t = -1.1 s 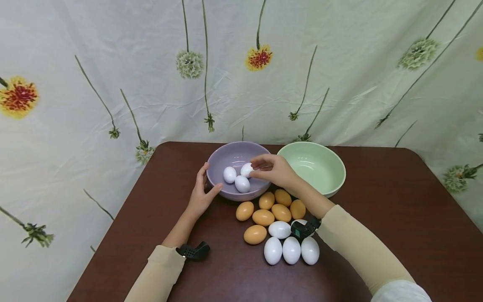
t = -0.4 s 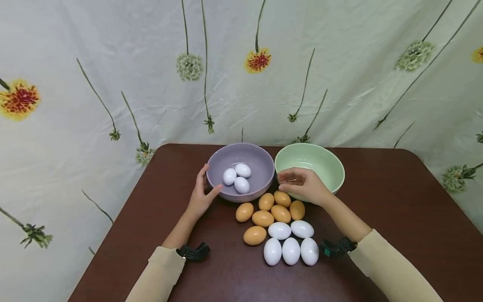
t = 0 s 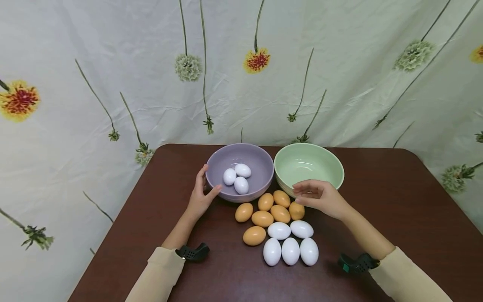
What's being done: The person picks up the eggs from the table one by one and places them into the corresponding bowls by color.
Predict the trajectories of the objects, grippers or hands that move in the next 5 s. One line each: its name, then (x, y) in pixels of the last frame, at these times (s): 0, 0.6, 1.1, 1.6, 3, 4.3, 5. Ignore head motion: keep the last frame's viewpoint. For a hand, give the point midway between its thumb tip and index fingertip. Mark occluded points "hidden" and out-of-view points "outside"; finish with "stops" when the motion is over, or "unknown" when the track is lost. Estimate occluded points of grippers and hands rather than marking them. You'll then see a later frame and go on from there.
white egg: (302, 229) (302, 229) (302, 229) (301, 227) (300, 218) (279, 185) (262, 174)
right hand: (285, 194) (292, 210) (295, 218) (293, 223) (292, 216) (271, 184) (255, 173)

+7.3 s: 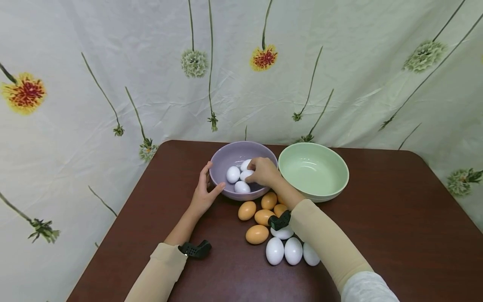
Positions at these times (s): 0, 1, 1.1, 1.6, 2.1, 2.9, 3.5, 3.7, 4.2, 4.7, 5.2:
white egg: (310, 254) (310, 254) (310, 254) (310, 254) (310, 254) (310, 254) (310, 254) (312, 252) (313, 251) (314, 248) (311, 230)
right hand: (237, 175) (239, 164) (241, 164) (253, 169) (266, 188) (300, 225) (300, 243) (301, 245) (304, 248) (306, 244) (303, 226)

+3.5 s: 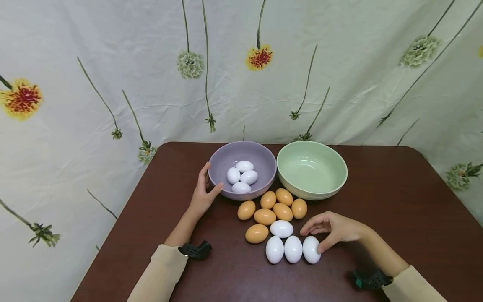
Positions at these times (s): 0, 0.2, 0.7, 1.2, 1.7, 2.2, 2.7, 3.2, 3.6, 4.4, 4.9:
white egg: (312, 250) (311, 250) (312, 249) (313, 246) (310, 228) (298, 206) (284, 193) (269, 181) (259, 174) (250, 177) (252, 181)
right hand: (300, 241) (300, 244) (303, 246) (305, 243) (302, 225) (291, 203) (277, 191) (262, 179) (251, 172) (240, 176) (242, 182)

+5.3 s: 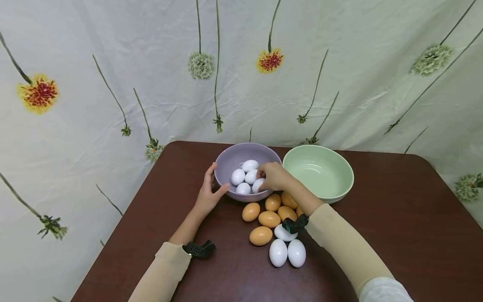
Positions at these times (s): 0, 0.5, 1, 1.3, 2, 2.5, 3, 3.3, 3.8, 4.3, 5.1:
white egg: (297, 253) (297, 253) (297, 253) (297, 253) (297, 253) (297, 253) (297, 253) (297, 253) (302, 258) (302, 258) (299, 236)
right hand: (249, 185) (248, 185) (250, 179) (255, 182) (265, 200) (276, 220) (286, 241) (288, 245) (290, 254) (292, 256) (289, 235)

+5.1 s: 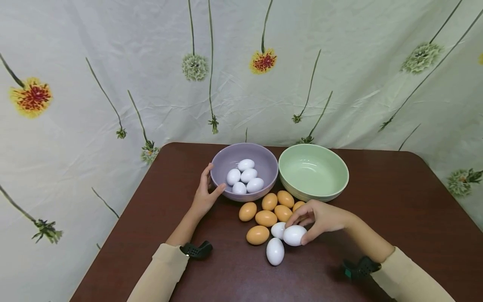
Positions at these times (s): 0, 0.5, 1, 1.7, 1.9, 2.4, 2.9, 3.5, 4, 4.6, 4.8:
white egg: (295, 235) (288, 217) (279, 204) (258, 176) (254, 172) (246, 174) (243, 176) (244, 181) stops
right hand: (284, 234) (277, 216) (269, 203) (247, 176) (244, 171) (234, 173) (231, 175) (233, 182) (234, 184) (233, 174) (236, 174)

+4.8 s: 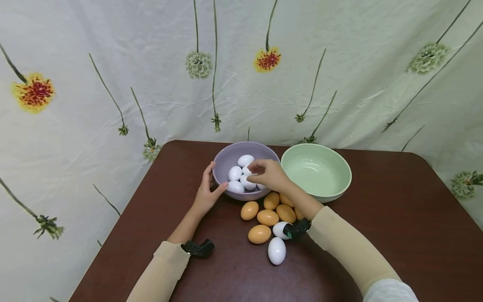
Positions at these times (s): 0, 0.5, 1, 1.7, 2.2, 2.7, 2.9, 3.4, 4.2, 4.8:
right hand: (238, 173) (246, 178) (256, 185) (267, 206) (272, 218) (274, 225) (274, 227) (274, 232) (273, 234) (274, 222)

